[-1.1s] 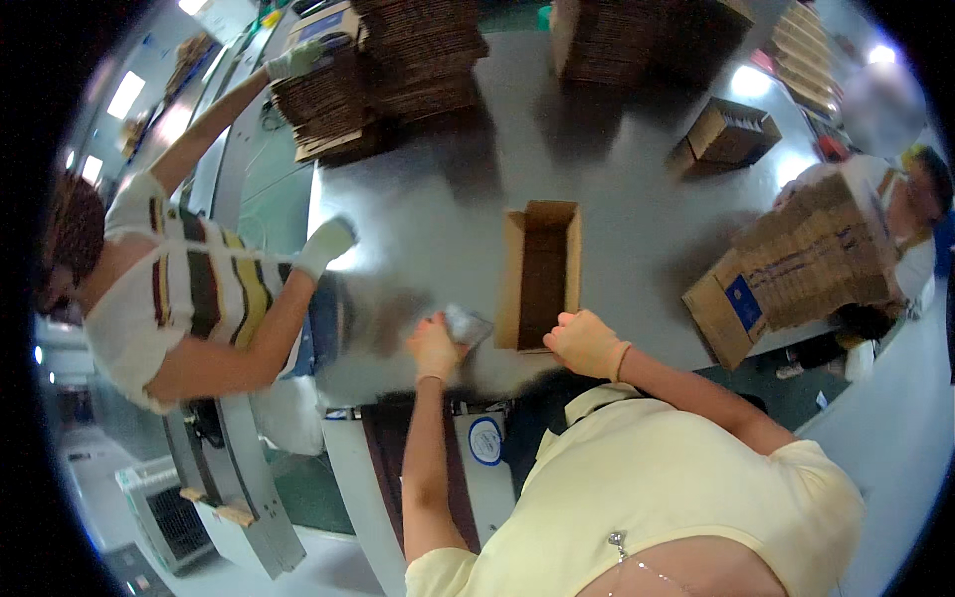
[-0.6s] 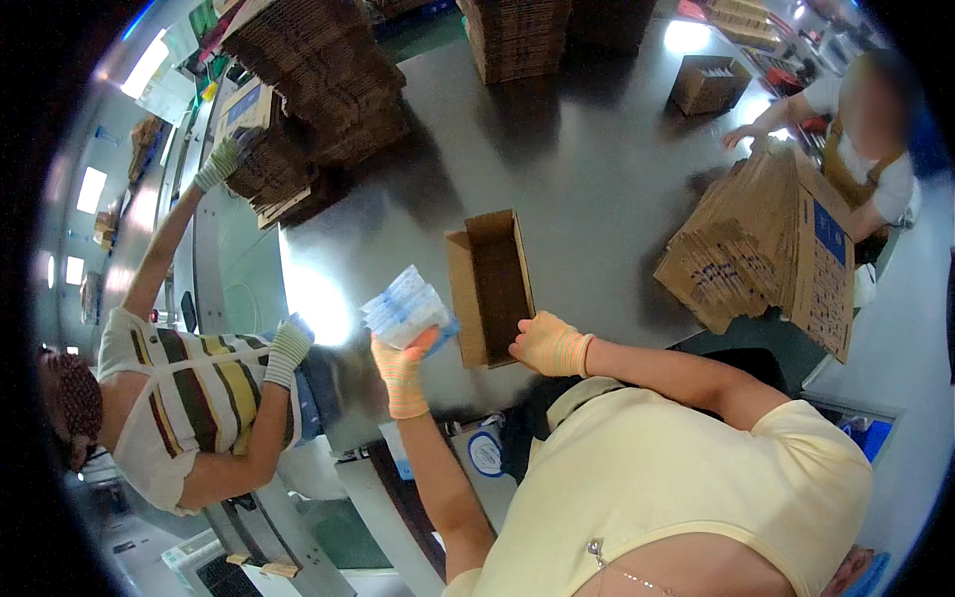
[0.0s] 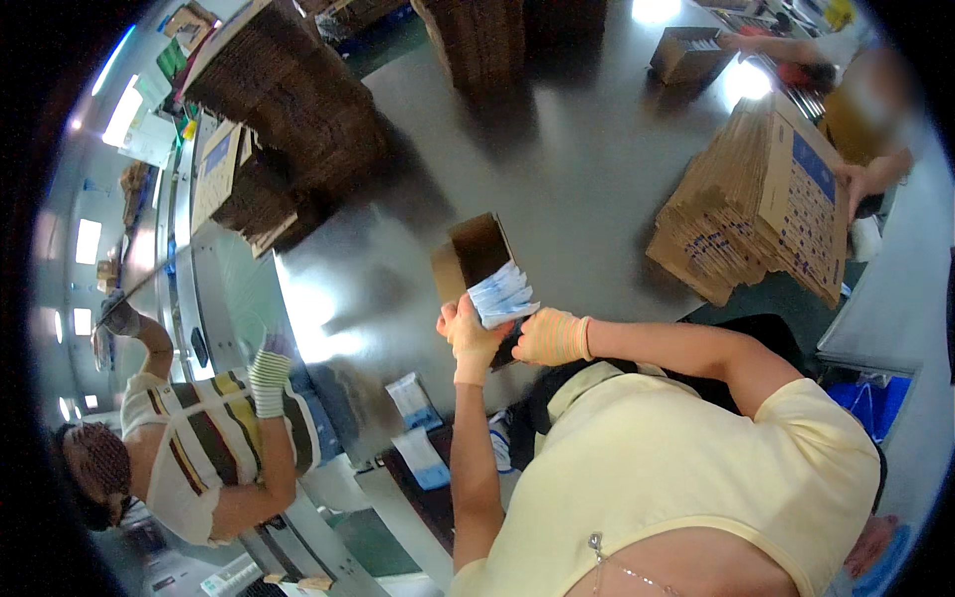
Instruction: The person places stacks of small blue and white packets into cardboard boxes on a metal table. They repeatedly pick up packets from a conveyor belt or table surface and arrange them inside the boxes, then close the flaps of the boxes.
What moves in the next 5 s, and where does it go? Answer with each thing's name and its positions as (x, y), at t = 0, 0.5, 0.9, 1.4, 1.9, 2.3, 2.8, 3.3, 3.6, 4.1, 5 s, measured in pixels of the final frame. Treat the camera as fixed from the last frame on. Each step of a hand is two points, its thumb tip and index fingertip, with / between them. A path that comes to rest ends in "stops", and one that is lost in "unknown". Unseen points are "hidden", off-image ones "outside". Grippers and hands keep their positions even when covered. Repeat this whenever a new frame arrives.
open brown cardboard box: (477, 276) (488, 299) (498, 293) (510, 296) (512, 295) (507, 300) (494, 301) (490, 297) (496, 298) (516, 285) (510, 297)
stack of blue and white packets: (503, 296) (505, 316) (521, 356) (515, 349) stops
stack of blue and white packets: (412, 400) (412, 400) (412, 400) (412, 400) (412, 400) (446, 359) (411, 310) (505, 293) (525, 327) (507, 311) (507, 311)
stack of blue and white packets: hidden hidden hidden hidden hidden hidden hidden (403, 408) (403, 408) (403, 408) (410, 382)
left hand: (505, 319)/(476, 299) (496, 301)/(471, 265) (535, 315)/(534, 320) (377, 480)/(373, 474) (366, 417)/(367, 413) (449, 387)/(421, 362) (415, 324)/(406, 292) (509, 289)/(484, 254) (518, 291)/(516, 298) (442, 509)/(431, 505) (427, 383)/(412, 381)
right hand: (532, 355)/(533, 351) (543, 361)/(539, 359) (546, 357)/(545, 354) (552, 359)/(549, 358) (554, 358)/(553, 357) (554, 362)/(552, 360) (544, 365)/(541, 362) (541, 364)/(537, 360) (545, 360)/(543, 360) stops

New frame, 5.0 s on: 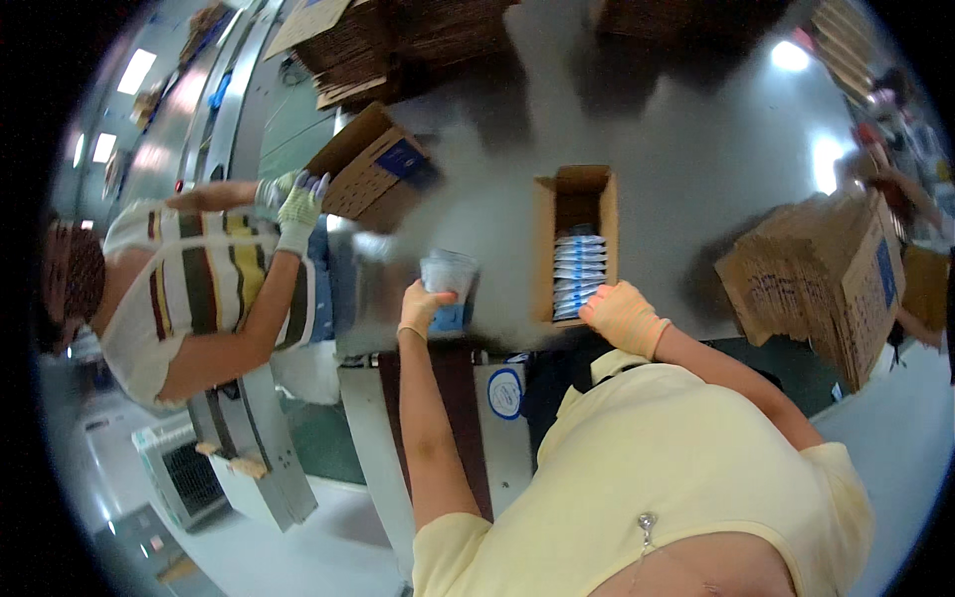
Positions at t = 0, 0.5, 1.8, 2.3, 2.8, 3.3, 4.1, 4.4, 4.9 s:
open brown cardboard box: (577, 246) (561, 245) (851, 150) stops
stack of blue and white packets: (448, 287) (505, 193) (886, 171) (886, 171) hidden hidden hidden hidden hidden
cardboard box with blue print: (873, 288) (873, 288) (873, 288) (859, 280) (870, 269) (628, 236) (602, 237) (551, 190) (576, 240)
left hand: (455, 297)/(438, 289) (499, 216)/(481, 194) (547, 255)/(542, 234) (810, 317)/(835, 267) (761, 312)/(783, 261) (519, 178)/(469, 162) (604, 243)/(590, 223) (559, 215)/(541, 203) (553, 233)/(535, 232)
right hand: (599, 323)/(596, 321) (593, 324)/(588, 319) (771, 188)/(792, 177) (858, 339)/(849, 366) (875, 327)/(905, 322) (709, 272)/(723, 240) (648, 253)/(640, 237) (661, 274)/(693, 219) (601, 319)/(602, 319)

